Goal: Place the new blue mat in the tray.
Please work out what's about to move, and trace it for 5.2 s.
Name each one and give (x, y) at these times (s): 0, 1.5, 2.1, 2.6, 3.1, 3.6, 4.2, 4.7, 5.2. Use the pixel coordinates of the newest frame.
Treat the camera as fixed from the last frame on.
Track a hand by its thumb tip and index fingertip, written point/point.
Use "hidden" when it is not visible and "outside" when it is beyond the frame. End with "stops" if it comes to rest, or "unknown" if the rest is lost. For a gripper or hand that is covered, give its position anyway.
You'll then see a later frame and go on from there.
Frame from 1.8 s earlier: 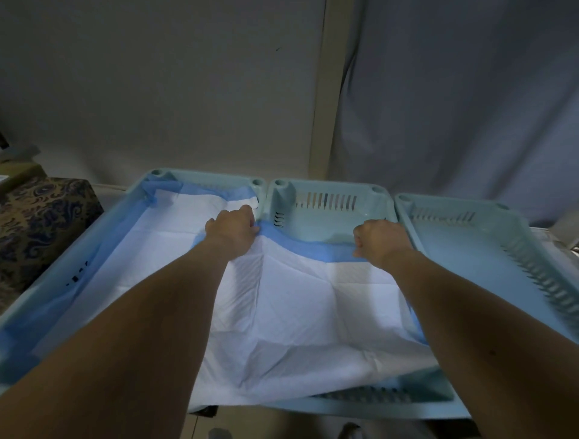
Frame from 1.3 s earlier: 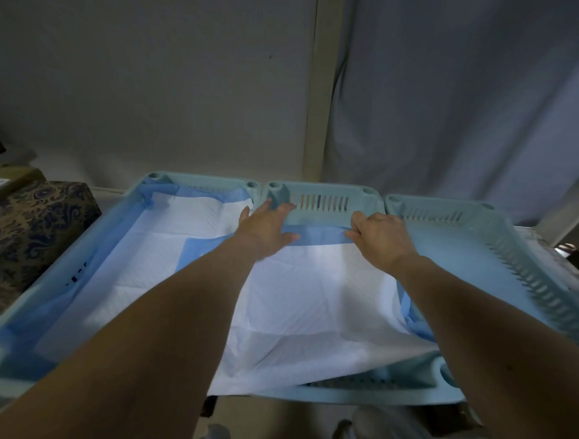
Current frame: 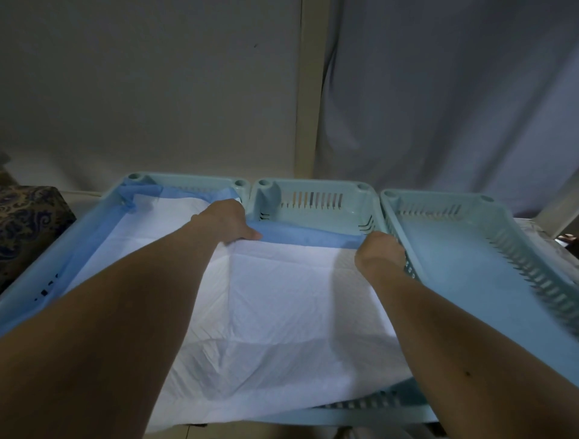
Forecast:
white and blue absorbent pad: (285, 317) (266, 321) (245, 317) (251, 308) (263, 311) (277, 292) (271, 291) (256, 309) (254, 324)
left hand: (260, 233)/(236, 234) (233, 233)/(214, 240) (185, 222)/(172, 217) (178, 210)/(164, 199) (227, 221)/(227, 196) (294, 291)/(276, 252) (304, 326)/(284, 287) (261, 355)/(263, 338) (246, 400)/(256, 347)
right hand: (371, 245)/(371, 245) (369, 252)/(378, 242) (365, 253)/(374, 240) (333, 242)/(338, 229) (293, 268)/(303, 246) (312, 285)/(339, 264) (327, 323)/(338, 302) (270, 376)/(279, 365) (269, 418)/(268, 383)

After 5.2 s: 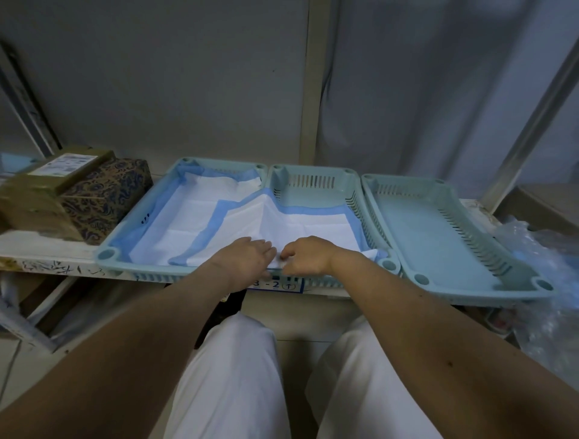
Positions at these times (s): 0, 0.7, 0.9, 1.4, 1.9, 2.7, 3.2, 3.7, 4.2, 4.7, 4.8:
white and blue absorbent pad: (276, 228) (279, 220) (282, 220) (284, 219) (284, 220) (280, 223) (270, 223) (266, 223) (269, 221) stops
left hand: (271, 269)/(276, 248) (257, 244)/(268, 226) (246, 242)/(260, 226) (245, 241)/(256, 225) (244, 250)/(257, 230) (258, 253)/(269, 233) (239, 255)/(249, 232) (207, 253)/(211, 232) (184, 254)/(173, 229) (186, 208)/(220, 224) (213, 192)/(236, 210)
right hand: (285, 268)/(283, 262) (293, 240)/(290, 239) (313, 240)/(307, 240) (346, 237)/(340, 227) (386, 248)/(378, 245) (284, 258)/(301, 229) (287, 247)/(283, 238) (294, 250)/(287, 238) (293, 247)/(286, 237) (287, 243)/(284, 236) (282, 243)/(280, 235)

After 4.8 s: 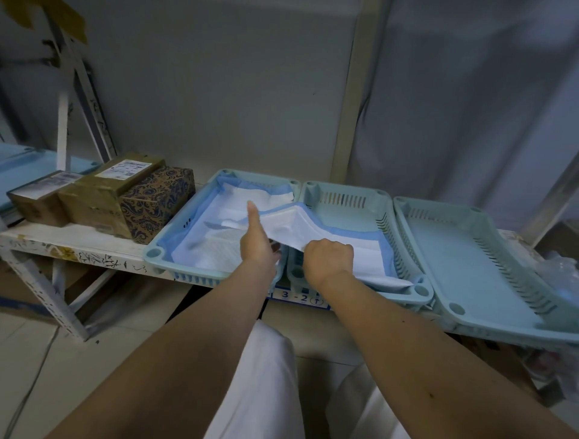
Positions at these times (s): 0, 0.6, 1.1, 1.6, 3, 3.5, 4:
white and blue absorbent pad: (303, 232) (309, 243) (339, 233) (337, 290) (339, 262) (344, 253) (345, 254)
left hand: (257, 204)/(275, 222) (261, 228)/(264, 207) (288, 221)/(298, 210) (293, 220)/(306, 214) unknown
right hand: (316, 257)/(313, 249) (361, 246)/(357, 235) (292, 284)/(299, 283) (356, 242)/(365, 248) (384, 216)/(386, 211) (380, 218)/(390, 211) (371, 222)/(382, 208)

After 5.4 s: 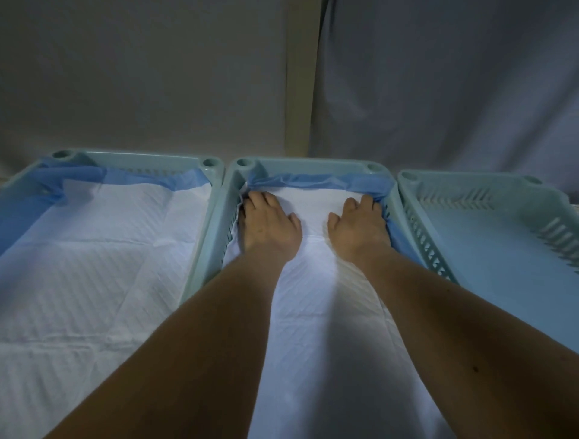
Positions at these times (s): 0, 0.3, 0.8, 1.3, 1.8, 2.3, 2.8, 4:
white and blue absorbent pad: (321, 312) (320, 315) (319, 303) (322, 298) (318, 289) (315, 282) (317, 285) (322, 292)
left hand: (289, 212)/(258, 195) (294, 213)/(260, 197) (311, 255)/(286, 224) (312, 276)/(279, 238) (325, 342)/(280, 291) (333, 403)/(265, 337) (319, 432)/(277, 349) outside/(315, 331)
right hand: (339, 204)/(352, 210) (331, 213)/(355, 200) (330, 257)/(366, 236) (335, 264)/(360, 236) (336, 338)/(361, 291) (346, 413)/(364, 349) outside/(368, 362) outside/(327, 343)

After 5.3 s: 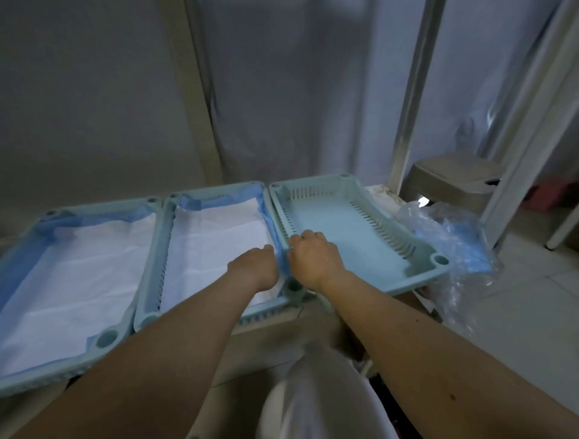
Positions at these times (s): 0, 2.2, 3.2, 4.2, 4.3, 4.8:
new blue absorbent pad: (460, 246) (443, 245) (418, 210) (342, 176) (340, 171) (366, 165)
clear plastic bag: (452, 249) (435, 253) (378, 182) (402, 228) (396, 227) (419, 191)
left hand: (268, 266)/(268, 252) (402, 200)/(412, 219) (336, 168)/(335, 157) (352, 182)/(357, 184) (349, 182)/(359, 183) (368, 176)/(376, 180)
right hand: (295, 253)/(295, 241) (460, 248)/(453, 257) (452, 219)/(446, 215) (381, 221)/(406, 188) (361, 240)/(402, 192) (427, 191)/(419, 188)

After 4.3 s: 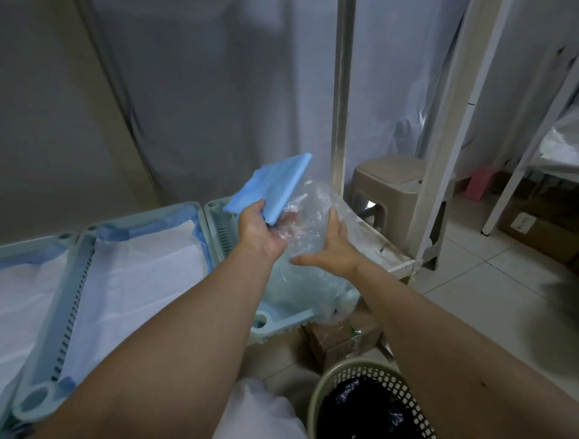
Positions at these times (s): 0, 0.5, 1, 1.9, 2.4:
new blue absorbent pad: (270, 187) (295, 179) (294, 210) (302, 222) (201, 224)
clear plastic bag: (321, 244) (339, 206) (394, 231) (401, 242) (401, 242)
left hand: (271, 201)/(282, 201) (289, 194)/(300, 196) (295, 218)/(301, 223) (307, 233)/(307, 236) (221, 255)/(228, 235)
right hand: (290, 260)/(330, 205) (351, 203)/(342, 200) (371, 234)/(381, 244) (356, 212)/(359, 227) (202, 234)/(208, 256)

